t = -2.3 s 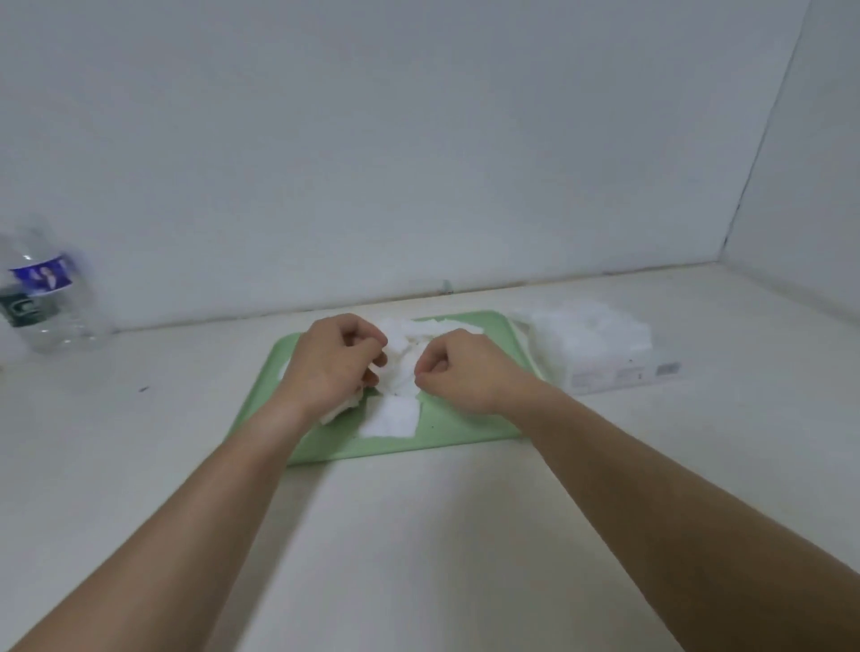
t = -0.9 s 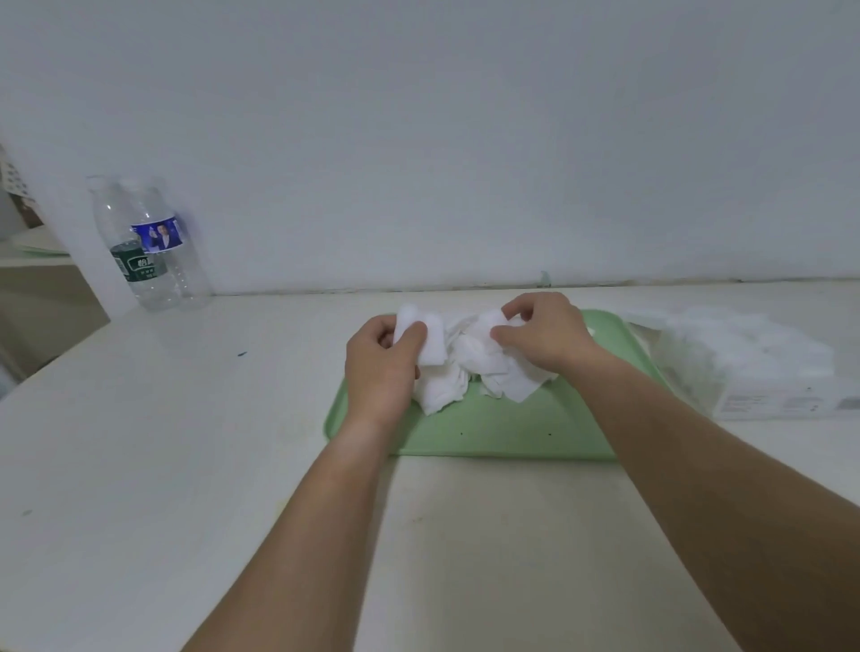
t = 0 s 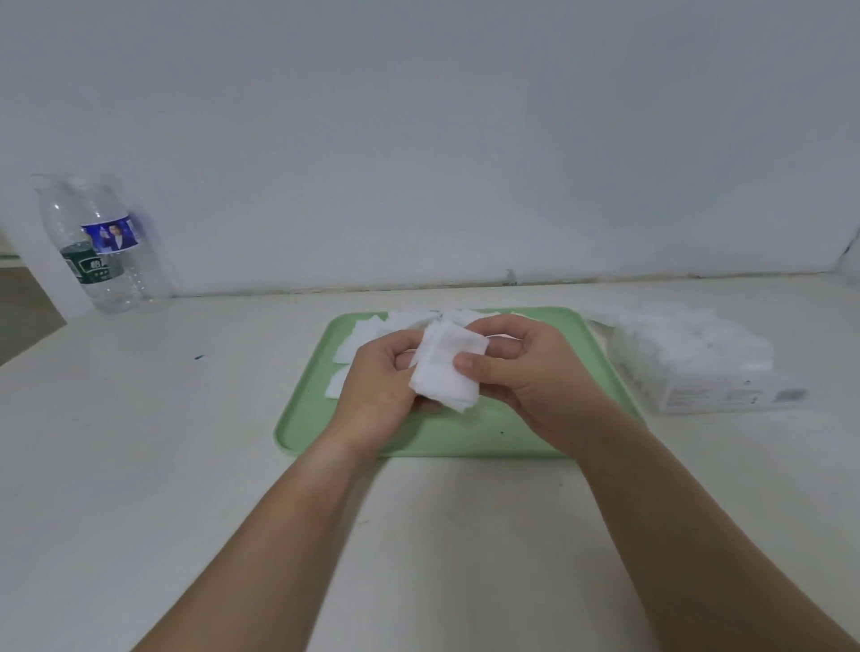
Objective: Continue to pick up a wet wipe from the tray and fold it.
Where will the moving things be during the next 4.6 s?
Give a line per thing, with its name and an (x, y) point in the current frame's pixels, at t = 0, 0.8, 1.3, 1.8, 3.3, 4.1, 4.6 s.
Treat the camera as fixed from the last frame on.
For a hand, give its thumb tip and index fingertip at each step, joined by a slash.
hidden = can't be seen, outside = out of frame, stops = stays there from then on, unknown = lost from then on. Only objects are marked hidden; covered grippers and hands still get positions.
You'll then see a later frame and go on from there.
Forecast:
white wet wipe: (433, 363) (452, 366) (313, 327) (345, 328) (443, 356) (343, 330) (383, 331)
left hand: (453, 371)/(453, 351) (455, 350)/(460, 356) (308, 328)/(320, 337) (339, 329)/(346, 343) (445, 332)/(446, 354) (336, 330)/(342, 339) (381, 334)/(385, 328)
right hand: (458, 365)/(464, 340) (457, 361)/(477, 348) (448, 321)/(423, 329) (460, 314)/(443, 304) (450, 350)/(471, 368) (449, 333)/(408, 337) (467, 318)/(475, 317)

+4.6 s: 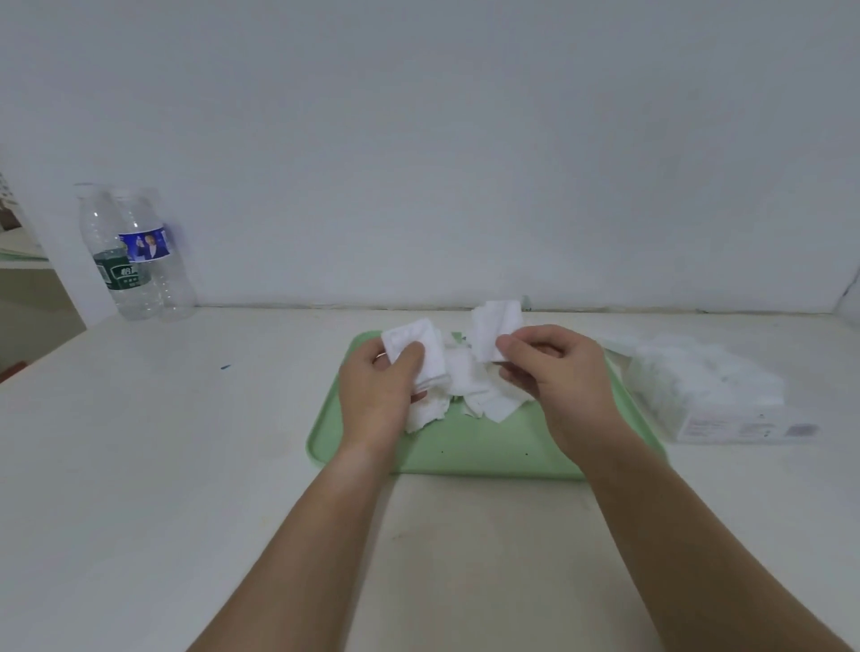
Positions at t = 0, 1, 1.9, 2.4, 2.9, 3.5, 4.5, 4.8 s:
white wet wipe: (415, 351) (453, 376) (464, 378) (465, 359) (489, 370) (485, 372) (470, 372) (476, 380)
white wet wipe: (494, 329) (487, 364) (505, 367) (491, 367) hidden hidden hidden hidden
left hand: (415, 354)/(419, 349) (476, 371)/(472, 363) (476, 366)/(471, 361) (470, 363)/(468, 354) (479, 363)/(492, 359) (467, 363)/(493, 363) (446, 359)/(462, 362) (468, 357)/(469, 365)
right hand: (500, 343)/(507, 343) (495, 365)/(498, 344) (523, 350)/(517, 338) (510, 350)/(500, 350) (511, 354)/(514, 360) (506, 358)/(512, 346) (524, 349)/(523, 340) (513, 355)/(506, 336)

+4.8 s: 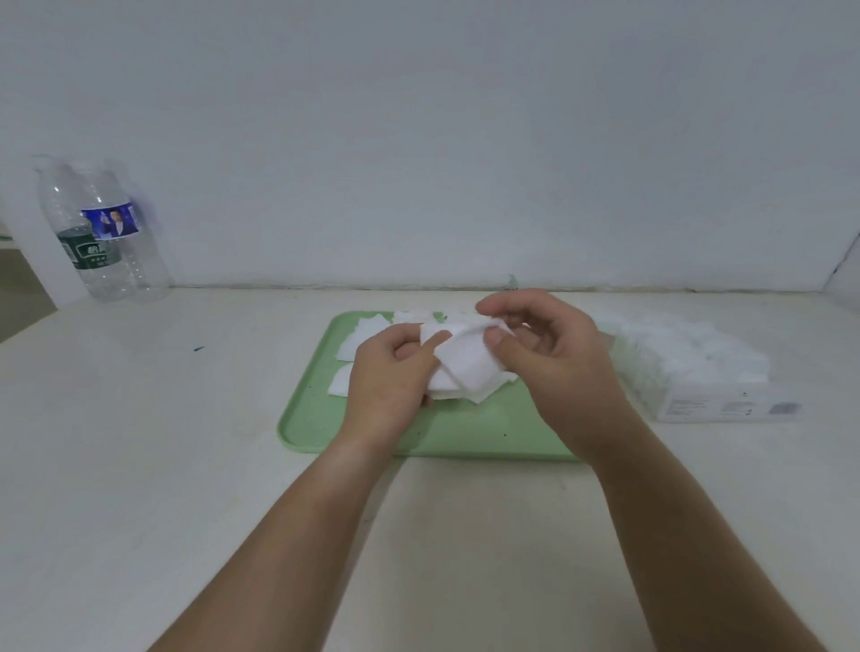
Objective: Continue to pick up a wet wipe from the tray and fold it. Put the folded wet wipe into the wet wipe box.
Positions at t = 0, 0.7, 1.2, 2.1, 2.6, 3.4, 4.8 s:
white wet wipe: (451, 359) (476, 376) (503, 368) (820, 303) (807, 333) (737, 355) hidden
left hand: (445, 336)/(446, 344) (468, 347)/(477, 356) (501, 379)/(510, 345) (762, 324)/(705, 284) (727, 371)/(692, 340) (722, 347)/(685, 334) (410, 331)/(427, 316)
right hand: (489, 333)/(481, 313) (481, 355)/(482, 343) (500, 347)/(506, 321) (859, 290)/(813, 289) (831, 323)/(794, 326) (750, 357)/(734, 351) (477, 343)/(471, 329)

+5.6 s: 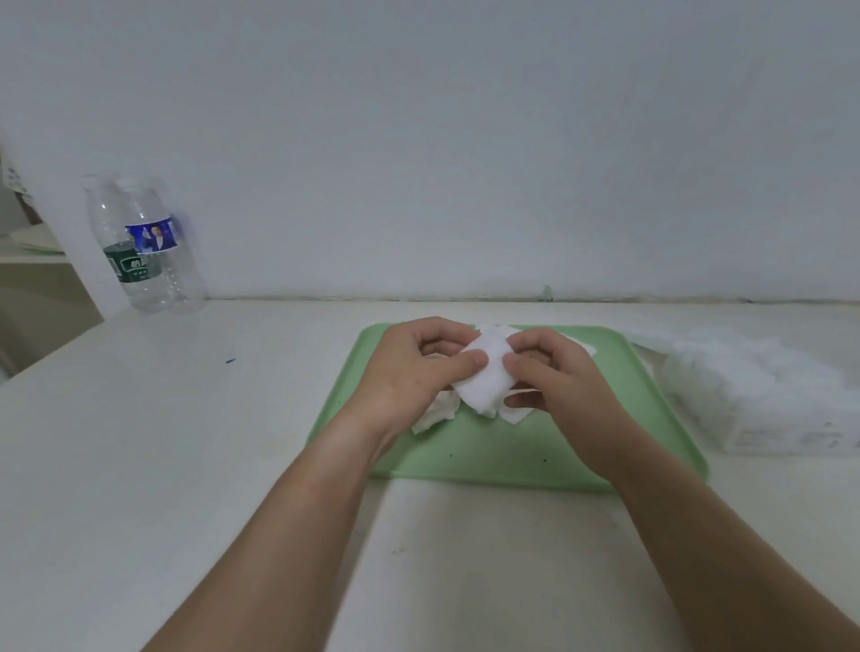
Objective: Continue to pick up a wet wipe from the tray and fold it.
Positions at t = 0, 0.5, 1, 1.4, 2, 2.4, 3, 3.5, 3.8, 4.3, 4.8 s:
white wet wipe: (485, 371) (426, 328) (374, 322) (342, 320) (431, 337) (471, 360) (473, 367) (362, 323) (374, 330) (418, 328) (470, 349)
white wet wipe: hidden hidden (388, 392) (375, 391) (470, 372) (481, 375) hidden hidden hidden hidden hidden
white wet wipe: hidden hidden hidden hidden hidden hidden hidden hidden (427, 344) (498, 333) (512, 383)
left hand: (479, 361)/(479, 347) (425, 330)/(427, 324) (377, 323)/(380, 326) (348, 322)/(343, 330) (430, 338)/(435, 328) (472, 370)/(493, 357) (483, 373)/(485, 370) (368, 327)/(369, 320) (377, 335)/(384, 328) (420, 334)/(426, 323) (476, 349)/(474, 337)
right hand: (502, 360)/(499, 356) (527, 362)/(510, 357) (469, 411)/(420, 413) (416, 419)/(386, 413) (486, 367)/(495, 326) (488, 365)/(507, 327) (479, 361)/(503, 355) (441, 322)/(442, 309) (446, 334)/(443, 336) (512, 311)/(503, 327) (523, 363)/(501, 345)

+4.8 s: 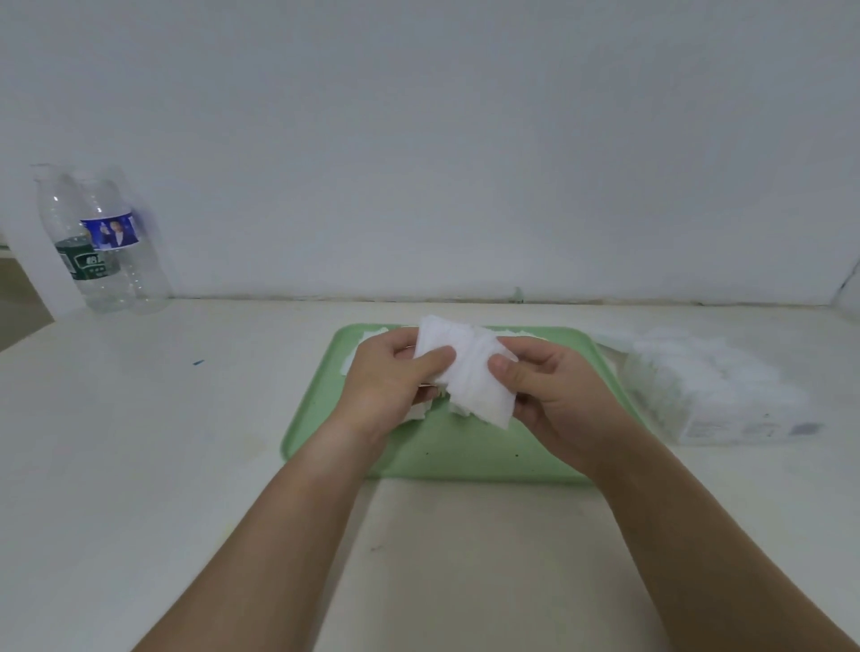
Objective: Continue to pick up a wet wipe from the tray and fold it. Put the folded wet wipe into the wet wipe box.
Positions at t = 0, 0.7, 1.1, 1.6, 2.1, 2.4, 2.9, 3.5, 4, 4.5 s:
white wet wipe: (445, 348) (466, 365) (472, 370) (478, 369) (477, 354) (463, 351) (486, 359) (491, 343) (587, 361) (859, 311)
white wet wipe: (485, 380) (479, 374) hidden hidden hidden (506, 343) hidden hidden hidden hidden
left hand: (451, 348)/(448, 337) (472, 354)/(476, 346) (464, 357)/(485, 359) (469, 360)/(491, 357) (460, 337)/(478, 343) (457, 338)/(473, 345) (475, 342)/(491, 342) (504, 329)/(501, 332) (605, 375)/(583, 339) (766, 343)/(734, 312)
right hand: (495, 361)/(475, 345) (491, 358)/(495, 335) (487, 359)/(501, 343) (494, 355)/(509, 345) (503, 339)/(513, 336) (533, 321)/(507, 326) (504, 335)/(507, 344) (500, 311)/(517, 327) (591, 369)/(581, 323) outside

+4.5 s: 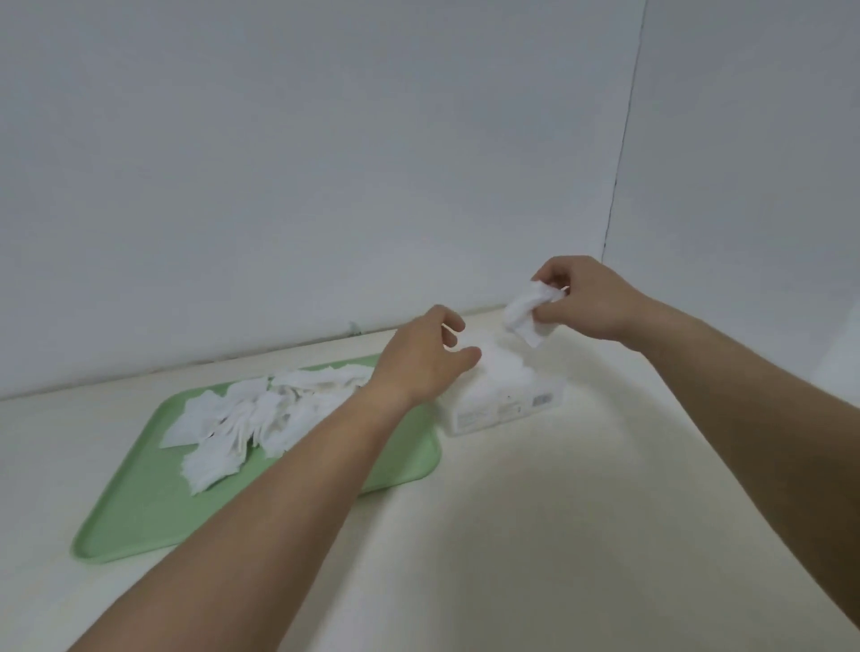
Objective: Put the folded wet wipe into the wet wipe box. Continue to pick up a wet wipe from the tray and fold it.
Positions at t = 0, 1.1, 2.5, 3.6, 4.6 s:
white wet wipe: (532, 312) (517, 350) hidden hidden hidden
white wet wipe: hidden hidden hidden (290, 408) (244, 416)
left hand: (478, 348)/(462, 327) (518, 379)/(508, 362) (403, 358)/(404, 353) (252, 395)/(247, 375) (248, 415)/(250, 411)
right hand: (539, 314)/(530, 296) (532, 330)/(517, 337) (456, 297)/(420, 300) (295, 407)/(288, 405) (246, 389)/(246, 365)

